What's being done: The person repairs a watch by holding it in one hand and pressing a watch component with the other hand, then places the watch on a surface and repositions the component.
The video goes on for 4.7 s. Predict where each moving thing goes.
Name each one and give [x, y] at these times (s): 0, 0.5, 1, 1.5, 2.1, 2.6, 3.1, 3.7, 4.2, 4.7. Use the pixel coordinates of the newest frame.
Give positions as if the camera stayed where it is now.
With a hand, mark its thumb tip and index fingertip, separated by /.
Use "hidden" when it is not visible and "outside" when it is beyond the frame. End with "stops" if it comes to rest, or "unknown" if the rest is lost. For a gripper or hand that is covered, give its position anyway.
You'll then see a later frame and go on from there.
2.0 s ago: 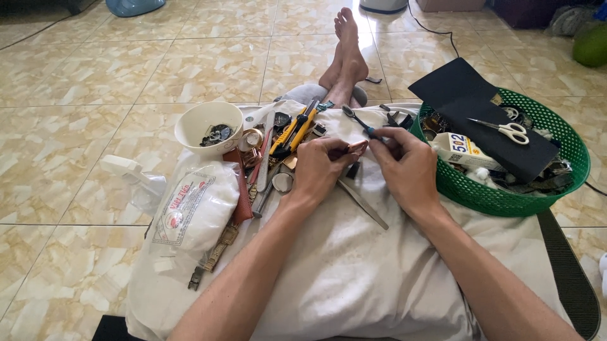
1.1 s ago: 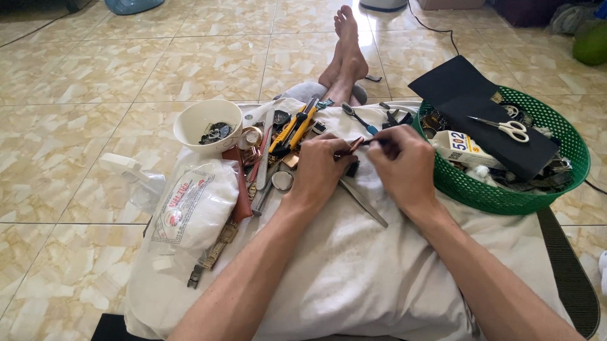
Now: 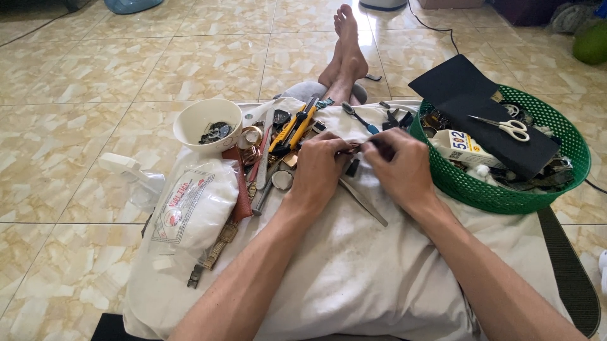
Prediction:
left hand: [352, 153]/[356, 148] [356, 156]/[358, 145] [357, 153]/[354, 146] [359, 155]/[353, 149] [359, 151]/[350, 134] [352, 143]/[356, 123] [350, 150]/[361, 128] [356, 152]/[356, 141] stops
right hand: [369, 147]/[368, 144] [371, 145]/[371, 143] [377, 137]/[377, 136] [374, 137]/[376, 138] [369, 141]/[369, 141] [376, 139]/[376, 139] [370, 141]/[368, 142] [376, 138]/[376, 140] [374, 138]/[373, 140] [370, 140]/[372, 142]

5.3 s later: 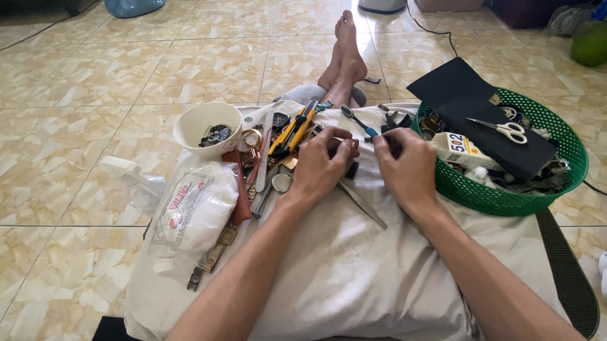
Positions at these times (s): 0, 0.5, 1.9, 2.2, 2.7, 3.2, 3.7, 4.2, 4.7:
small black strip component: [369, 140] [364, 141] [364, 144] [363, 146] [364, 149] [363, 147] [363, 145] [348, 163] [370, 145]
left hand: [349, 145]/[355, 138] [344, 144]/[351, 137] [353, 153]/[355, 143] [353, 151]/[353, 142] [350, 146]/[356, 127] [347, 144]/[352, 131] [346, 145]/[352, 132] [343, 138]/[347, 123] [357, 145]/[343, 121]
right hand: [378, 140]/[380, 140] [374, 141]/[373, 142] [374, 144]/[374, 145] [372, 147]/[371, 146] [372, 149]/[371, 148] [371, 150]/[372, 149] [371, 149]/[371, 148] [355, 162]/[356, 158] [378, 142]/[372, 138]

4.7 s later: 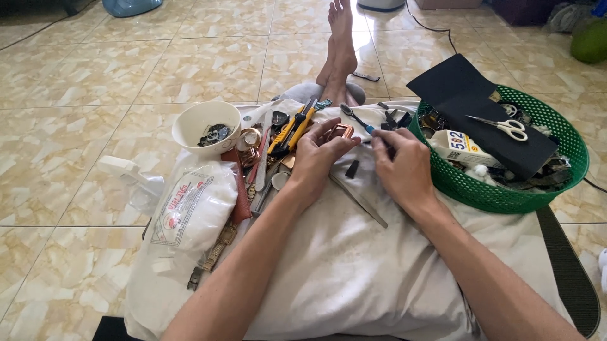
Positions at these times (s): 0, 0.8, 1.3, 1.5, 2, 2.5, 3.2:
rose-gold watch case: [341, 133] [340, 144] [342, 154] [341, 154] [339, 155] [342, 161] [338, 154]
small black strip component: [368, 143] [363, 159] stops
yellow and black utility knife: [285, 133] [285, 133] [285, 133] [285, 133] [299, 127] [295, 135] [300, 122]
left hand: [354, 143]/[341, 119] [351, 151]/[334, 124] [345, 158]/[346, 129] [337, 154]/[346, 131] [320, 154]/[318, 134] [349, 162]/[350, 147] [310, 149]/[306, 127]
right hand: [376, 139]/[370, 135] [366, 169]/[364, 160] [359, 169]/[358, 162] [361, 168]/[363, 157] [376, 160]/[370, 150] [362, 167]/[361, 162] [369, 166]/[370, 150]

